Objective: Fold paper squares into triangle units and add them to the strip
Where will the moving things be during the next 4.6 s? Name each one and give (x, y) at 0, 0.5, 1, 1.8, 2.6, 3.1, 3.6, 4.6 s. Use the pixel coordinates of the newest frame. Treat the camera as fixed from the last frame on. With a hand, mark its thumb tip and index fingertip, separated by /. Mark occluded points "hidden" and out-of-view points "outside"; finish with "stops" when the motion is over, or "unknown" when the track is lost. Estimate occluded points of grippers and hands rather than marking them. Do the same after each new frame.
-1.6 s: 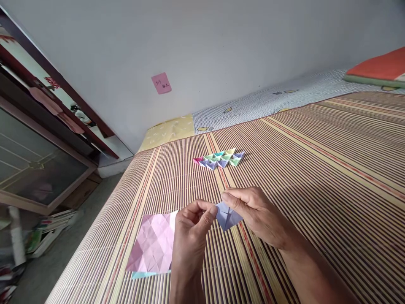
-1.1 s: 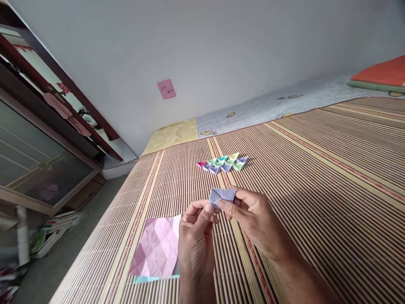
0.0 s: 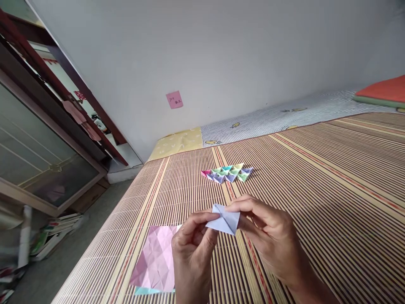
lavender folded origami paper: (224, 220) (219, 210) (220, 212) (223, 216) (225, 221) (219, 221) (227, 226) (219, 213)
left hand: (219, 224)/(217, 217) (216, 219)/(214, 213) (214, 218)/(212, 207) (219, 218)/(221, 210) (222, 216)/(225, 214) (214, 214)/(218, 216) (223, 217)/(226, 222) (214, 215)/(212, 223)
right hand: (228, 216)/(222, 213) (229, 216)/(227, 220) (226, 214)/(229, 227) (230, 213)/(233, 223) (229, 217)/(233, 226) (224, 217)/(227, 229) (223, 222)/(236, 238) (221, 227)/(232, 244)

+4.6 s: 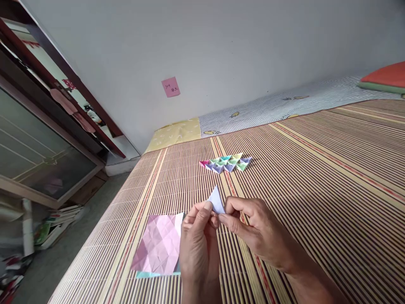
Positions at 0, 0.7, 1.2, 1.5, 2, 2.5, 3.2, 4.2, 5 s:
lavender folded origami paper: (216, 202) (220, 200) (229, 201) (226, 204) (225, 208) (227, 207) (226, 208) (228, 201) (216, 202)
left hand: (211, 204)/(209, 211) (218, 203)/(212, 208) (223, 202)/(227, 209) (222, 204)/(223, 210) (221, 201)/(221, 208) (222, 202)/(223, 208) (218, 203)/(222, 211) (230, 205)/(222, 203) (213, 205)/(210, 203)
right hand: (218, 214)/(230, 231) (223, 209)/(239, 226) (229, 202)/(238, 217) (226, 203)/(236, 219) (230, 199)/(231, 210) (228, 203)/(225, 210) (228, 199)/(223, 206) (233, 197)/(227, 200) (226, 203)/(216, 203)

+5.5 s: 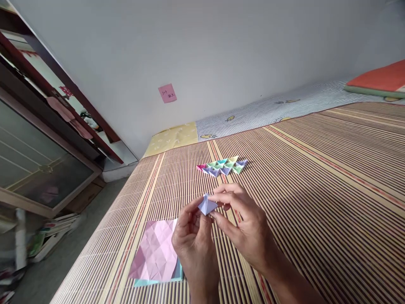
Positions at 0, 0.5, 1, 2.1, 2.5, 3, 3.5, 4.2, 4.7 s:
lavender folded origami paper: (207, 205) (209, 203) (211, 205) (215, 206) (218, 209) (218, 204) (217, 202) (213, 204) (212, 203)
left hand: (209, 208)/(202, 201) (208, 205)/(203, 199) (209, 206)/(207, 204) (212, 206)/(212, 206) (217, 207)/(218, 208) (217, 207)/(214, 210) (217, 206)/(215, 206) (210, 210)/(211, 206) (214, 212)/(210, 211)
right hand: (216, 208)/(208, 200) (216, 202)/(210, 204) (215, 203)/(215, 209) (217, 201)/(217, 212) (221, 205)/(226, 217) (217, 206)/(219, 213) (219, 207)/(219, 214) (224, 207)/(215, 209) (221, 207)/(219, 212)

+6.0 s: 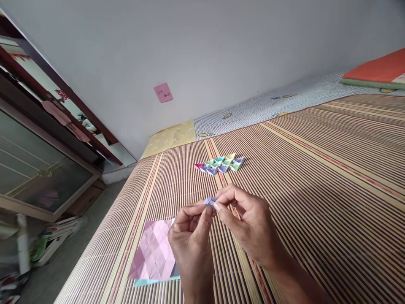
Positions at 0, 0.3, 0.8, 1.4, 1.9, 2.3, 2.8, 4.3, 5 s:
lavender folded origami paper: (211, 203) (212, 200) (211, 201) (208, 204) (212, 204) (215, 203) (214, 206) (216, 209) (209, 208)
left hand: (212, 206)/(206, 208) (208, 203)/(205, 199) (209, 204)/(214, 207) (211, 205)/(211, 208) (210, 204)/(215, 212) (210, 204)/(215, 216) (209, 208)/(212, 220) (214, 207)/(213, 210) (213, 206)/(207, 203)
right hand: (218, 204)/(218, 211) (220, 201)/(220, 207) (219, 201)/(220, 208) (213, 205)/(214, 217) (213, 207)/(219, 220) (214, 207)/(222, 222) (214, 207)/(224, 224) (222, 202)/(217, 209) (224, 201)/(218, 208)

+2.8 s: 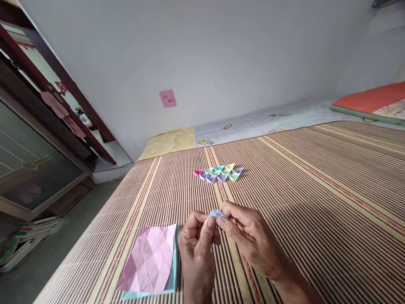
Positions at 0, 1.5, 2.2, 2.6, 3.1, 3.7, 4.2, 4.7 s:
left hand: (212, 217)/(214, 230) (218, 217)/(215, 219) (216, 215)/(210, 212) (215, 214)/(210, 216) (220, 216)/(214, 217) (223, 218)/(220, 216) stops
right hand: (218, 217)/(228, 235) (226, 212)/(221, 219) (229, 211)/(223, 218) (226, 215)/(220, 222) (227, 215)/(219, 216) (230, 210)/(230, 225) (230, 212)/(229, 224) (231, 214)/(229, 226)

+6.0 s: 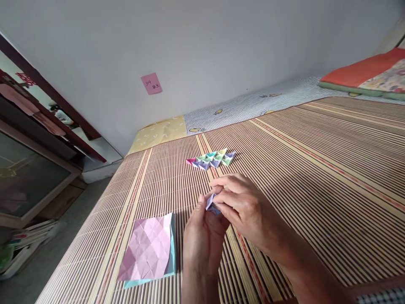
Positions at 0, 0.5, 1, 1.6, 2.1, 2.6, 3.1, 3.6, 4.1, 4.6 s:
lavender folded origami paper: (213, 203) (215, 205) (214, 205) (209, 203) (211, 202) (232, 208) (213, 203) (208, 204) (207, 203) (204, 203)
left hand: (203, 193)/(219, 189) (206, 197)/(217, 187) (207, 199)/(218, 186) (202, 199)/(211, 184) (206, 198)/(213, 186) (231, 200)/(230, 194) (215, 197)/(210, 187) (205, 198)/(206, 193) (205, 198)/(204, 192) (199, 199)/(200, 192)
right hand: (217, 195)/(215, 207) (217, 199)/(213, 208) (218, 198)/(211, 204) (218, 195)/(210, 201) (221, 197)/(214, 198) (230, 192)/(221, 201) (223, 200)/(216, 200) (218, 201)/(212, 211) (222, 199)/(214, 207) (222, 200)/(217, 206)

